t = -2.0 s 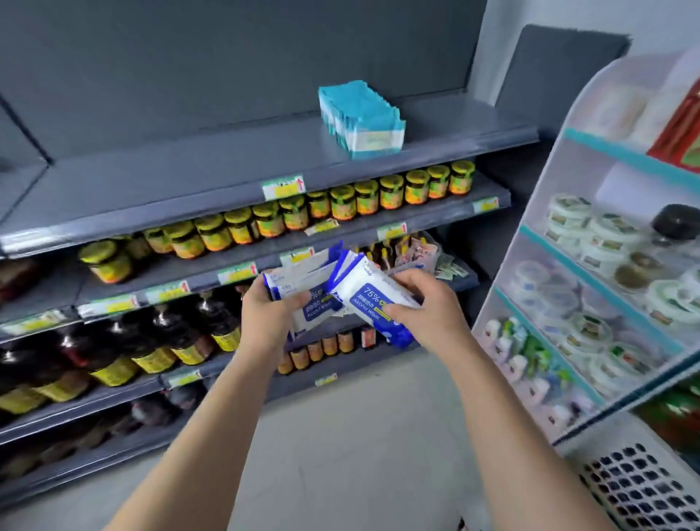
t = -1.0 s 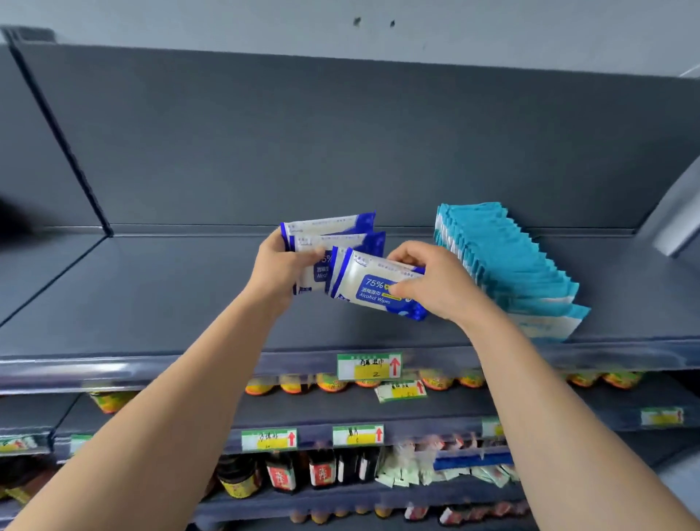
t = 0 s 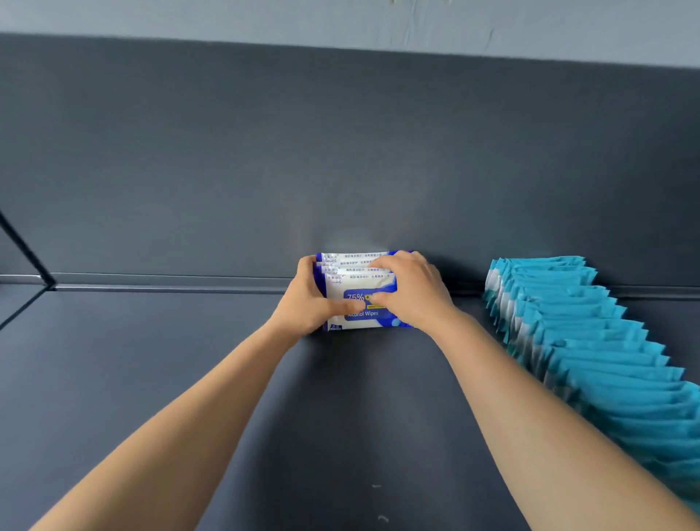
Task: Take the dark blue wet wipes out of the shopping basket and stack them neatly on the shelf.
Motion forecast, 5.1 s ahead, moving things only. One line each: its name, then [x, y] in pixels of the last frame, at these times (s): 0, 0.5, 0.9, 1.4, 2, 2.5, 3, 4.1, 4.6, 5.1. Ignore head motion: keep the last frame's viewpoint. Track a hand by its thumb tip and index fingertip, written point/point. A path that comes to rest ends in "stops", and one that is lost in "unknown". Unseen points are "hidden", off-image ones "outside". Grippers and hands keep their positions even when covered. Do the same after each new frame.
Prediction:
dark blue wet wipe packs: [352, 262] [366, 260] [367, 259] [369, 259] [363, 273] stops
left hand: [360, 306]/[332, 268] [352, 305]/[325, 278] [347, 310]/[327, 272] [344, 315]/[315, 253] [359, 352]/[375, 323] outside unknown
right hand: [369, 296]/[371, 263] [383, 311]/[406, 277] [384, 310]/[408, 283] [397, 324]/[419, 303] [432, 384]/[446, 354] outside unknown

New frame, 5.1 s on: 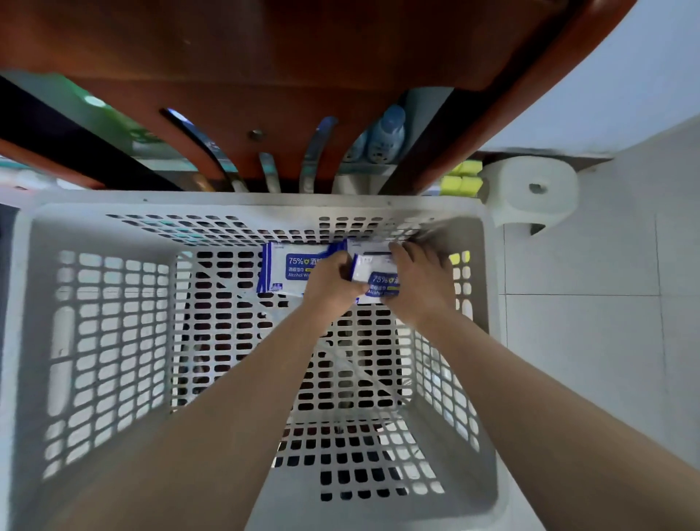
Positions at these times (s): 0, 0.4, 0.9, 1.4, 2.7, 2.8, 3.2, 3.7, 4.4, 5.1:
dark blue wet wipe packs: [297, 268] [304, 270] [300, 280] [177, 343] hidden hidden hidden hidden hidden hidden
dark blue wet wipe packs: [380, 277] [358, 277] [357, 277] [283, 315] hidden hidden hidden hidden hidden hidden
left hand: [367, 288]/[359, 272] [294, 270]/[269, 262] [302, 291]/[287, 268] [204, 362]/[169, 329] unknown
right hand: [385, 289]/[393, 245] [362, 284]/[371, 256] [362, 286]/[372, 258] [296, 328]/[310, 305] unknown

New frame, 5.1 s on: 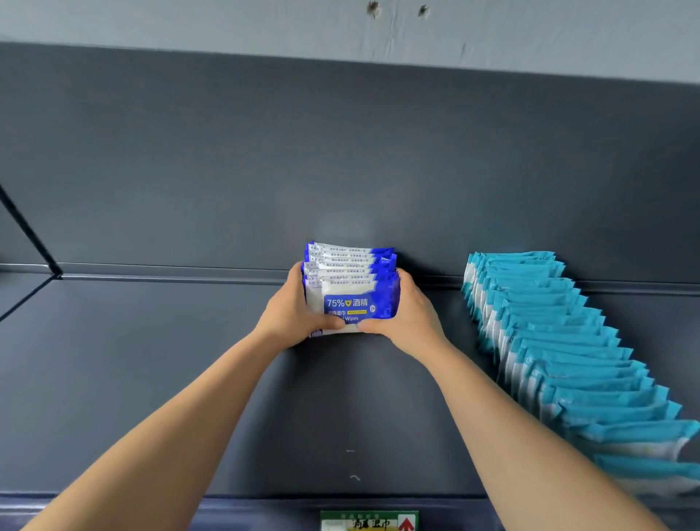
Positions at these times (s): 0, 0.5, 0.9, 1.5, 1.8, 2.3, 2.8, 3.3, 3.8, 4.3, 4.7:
dark blue wet wipe packs: [352, 304] [351, 303] [351, 306] [354, 316] [350, 327] stops
left hand: [346, 330]/[319, 271] [341, 332]/[327, 269] [337, 337]/[306, 253] [321, 363]/[338, 311] [330, 371]/[346, 331] [355, 418]/[371, 388] outside unknown
right hand: [355, 327]/[380, 275] [364, 330]/[383, 275] [365, 336]/[400, 276] [377, 345]/[405, 312] [391, 368]/[412, 335] [437, 463]/[455, 415] outside unknown

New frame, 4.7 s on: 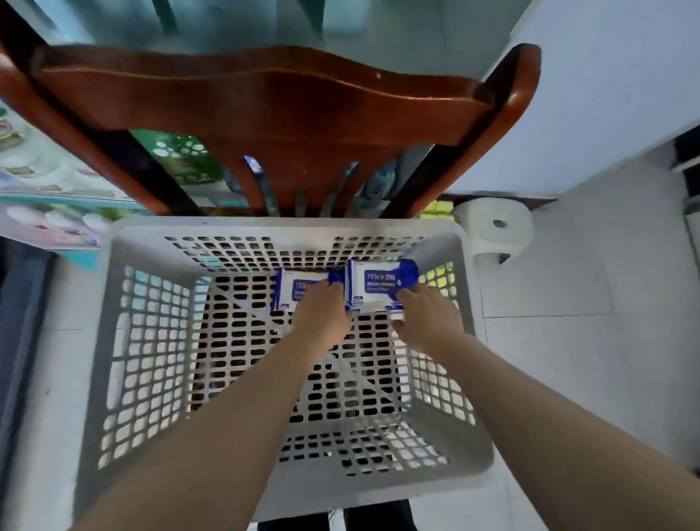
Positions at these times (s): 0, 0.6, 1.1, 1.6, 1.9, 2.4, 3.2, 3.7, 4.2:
dark blue wet wipe packs: [381, 282] [376, 285] [373, 302] [374, 313] [373, 319] [330, 329] hidden hidden hidden
dark blue wet wipe packs: hidden hidden [380, 275] [382, 283] [374, 289] [289, 298] hidden hidden hidden
left hand: [350, 308]/[339, 295] [366, 293]/[356, 291] [365, 307]/[354, 294] [373, 286]/[350, 271] [358, 308]/[351, 289] [275, 331]/[261, 304] unknown
right hand: [395, 318]/[397, 295] [387, 292]/[393, 266] [383, 306]/[390, 289] [390, 316]/[384, 295] [388, 319]/[382, 299] [345, 334]/[342, 307] unknown

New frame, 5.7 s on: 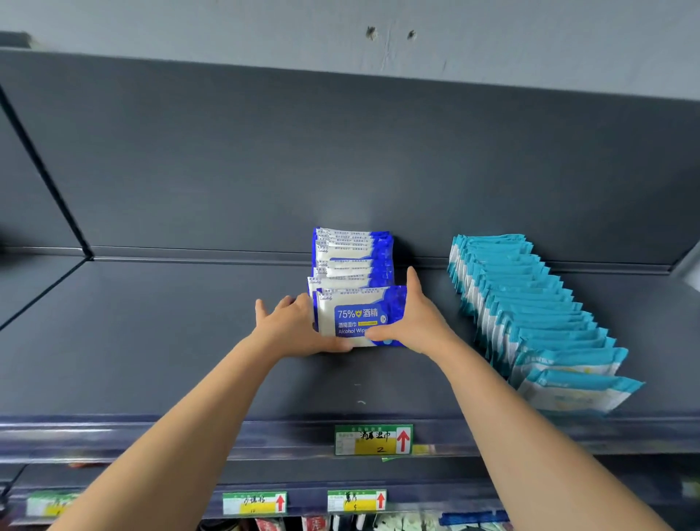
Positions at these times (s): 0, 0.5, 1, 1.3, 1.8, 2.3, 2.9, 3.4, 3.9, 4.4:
dark blue wet wipe packs: [360, 316] [357, 311] [356, 299] [358, 301] [359, 310] [363, 328] stops
dark blue wet wipe packs: [348, 284] [355, 279] [355, 269] [356, 271] [358, 275] [360, 293] stops
left hand: [352, 341]/[322, 307] [351, 338]/[318, 283] [335, 324]/[325, 270] [333, 325]/[323, 277] [340, 334]/[322, 266] [348, 344]/[354, 297] [383, 439]/[407, 413] outside unknown
right hand: [366, 335]/[412, 269] [358, 340]/[382, 282] [361, 322]/[388, 273] [370, 326]/[400, 272] [376, 330]/[397, 297] [393, 348]/[408, 313] outside/[522, 496] unknown

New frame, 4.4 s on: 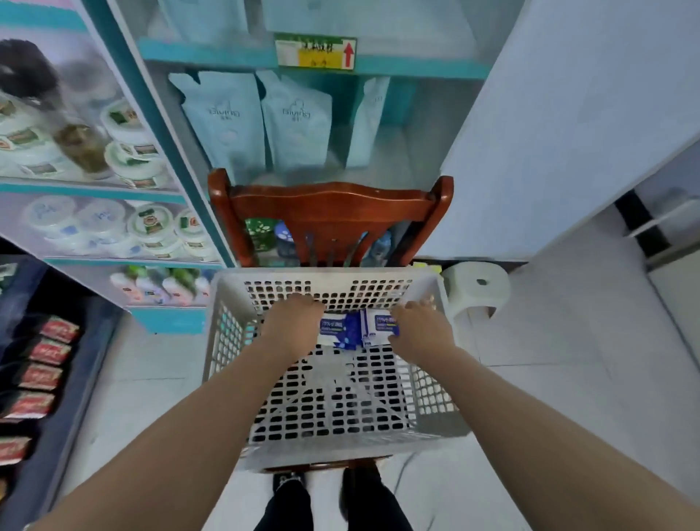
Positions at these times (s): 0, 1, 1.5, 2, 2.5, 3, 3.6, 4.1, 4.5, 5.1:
dark blue wet wipe packs: [338, 331] [335, 332] [333, 344] [302, 343] [142, 398] outside hidden hidden hidden hidden
dark blue wet wipe packs: [382, 326] [375, 326] [365, 344] [340, 347] [206, 354] outside hidden hidden hidden hidden
left hand: [309, 321]/[313, 316] [332, 340]/[305, 320] [331, 348]/[316, 337] [309, 350]/[295, 339] [130, 408]/[120, 401] unknown
right hand: [393, 331]/[393, 313] [376, 336]/[383, 311] [364, 350]/[377, 335] [334, 350]/[342, 328] [205, 355]/[204, 327] outside unknown

